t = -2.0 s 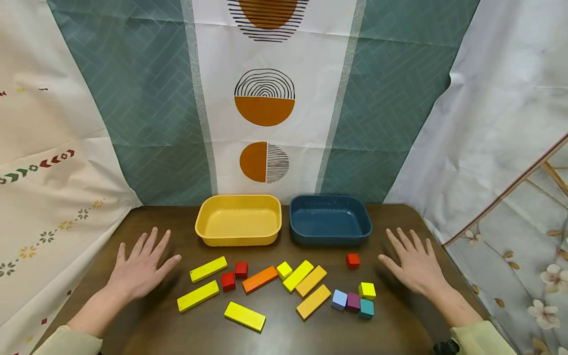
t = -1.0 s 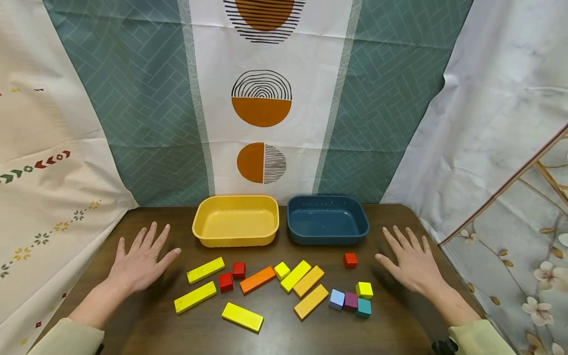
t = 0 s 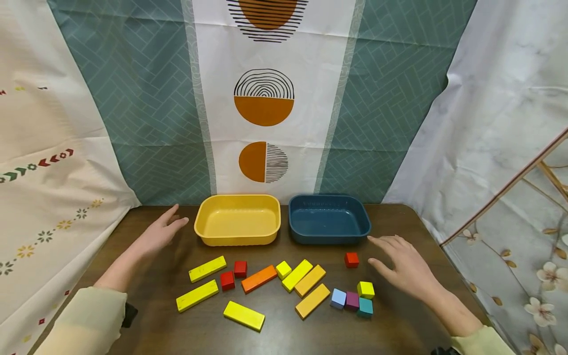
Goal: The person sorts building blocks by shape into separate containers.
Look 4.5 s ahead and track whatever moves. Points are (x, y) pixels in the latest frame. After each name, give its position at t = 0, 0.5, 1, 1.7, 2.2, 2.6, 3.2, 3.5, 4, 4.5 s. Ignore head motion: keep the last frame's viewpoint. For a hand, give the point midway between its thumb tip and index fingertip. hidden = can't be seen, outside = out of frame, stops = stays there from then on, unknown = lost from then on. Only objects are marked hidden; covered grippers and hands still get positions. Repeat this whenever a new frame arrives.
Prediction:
yellow cube: (366, 290) (366, 290) (366, 290) (365, 289) (366, 288) (367, 284) (349, 246) (330, 229) (306, 215) (285, 210)
left hand: (178, 210) (186, 207) (193, 209) stops
right hand: (366, 251) (362, 265) (363, 285) (364, 290) (366, 290) (367, 286) (350, 249) (331, 231) (306, 216) (285, 212)

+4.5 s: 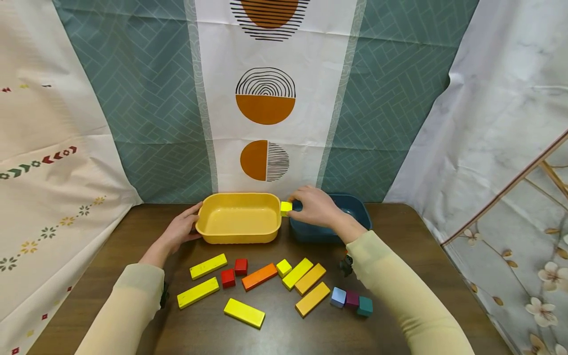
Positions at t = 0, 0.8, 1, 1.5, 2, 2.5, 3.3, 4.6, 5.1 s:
yellow cube: (286, 208) (270, 209) (268, 210) (268, 227) stops
right hand: (285, 210) (269, 210) (267, 211) (268, 207) (278, 206) (304, 220) (346, 263) (363, 309) (365, 309)

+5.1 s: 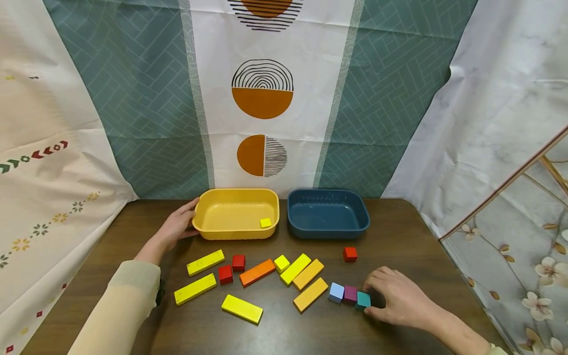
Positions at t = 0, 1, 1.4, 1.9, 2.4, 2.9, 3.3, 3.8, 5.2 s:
teal cube: (363, 301) (363, 301) (366, 290) (357, 255) (325, 227) (302, 212) (288, 206) (269, 208) (250, 214)
right hand: (362, 305) (363, 306) (368, 291) (359, 256) (327, 229) (303, 213) (287, 207) (268, 209) (248, 213)

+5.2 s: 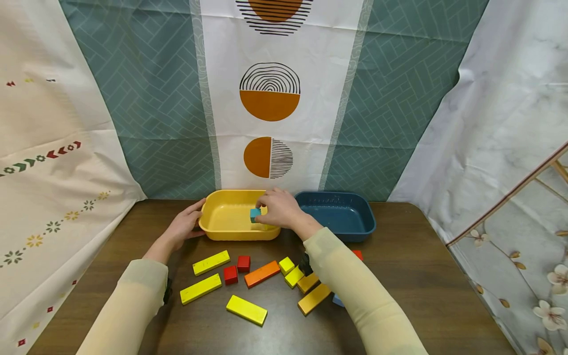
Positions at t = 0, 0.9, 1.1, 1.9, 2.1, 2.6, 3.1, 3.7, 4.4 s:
teal cube: (256, 215) (261, 227) stops
right hand: (253, 214) (265, 205) (272, 202) (311, 208) (322, 212) (338, 231) (347, 256) (349, 287) (354, 302)

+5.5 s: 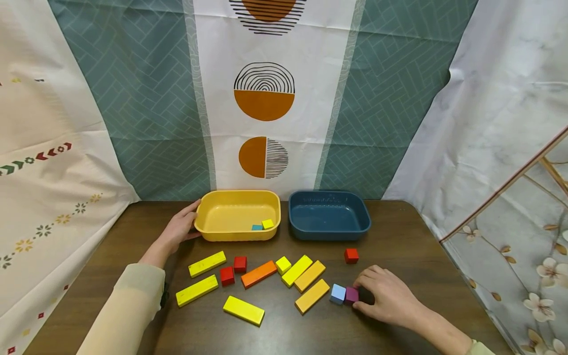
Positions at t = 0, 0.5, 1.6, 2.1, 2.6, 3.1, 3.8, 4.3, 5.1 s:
purple cube: (351, 296) (352, 295) (296, 227) (278, 218) (257, 216) (243, 216) (246, 228) stops
right hand: (352, 299) (353, 298) (298, 229) (277, 220) (257, 218) (243, 219) (244, 212) (253, 208) (283, 210)

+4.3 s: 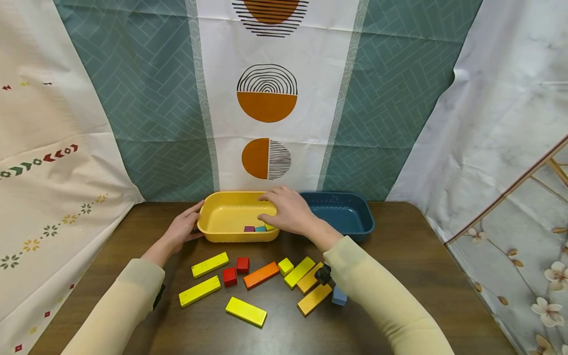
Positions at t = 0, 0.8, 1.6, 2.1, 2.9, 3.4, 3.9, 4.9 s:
light blue cube: (339, 297) (339, 297) (339, 297) (339, 297) (339, 297) (339, 297) (339, 293) (338, 267)
right hand: (255, 209) (285, 211) (316, 239) (329, 259) (339, 292) (338, 298) (340, 299) (340, 271)

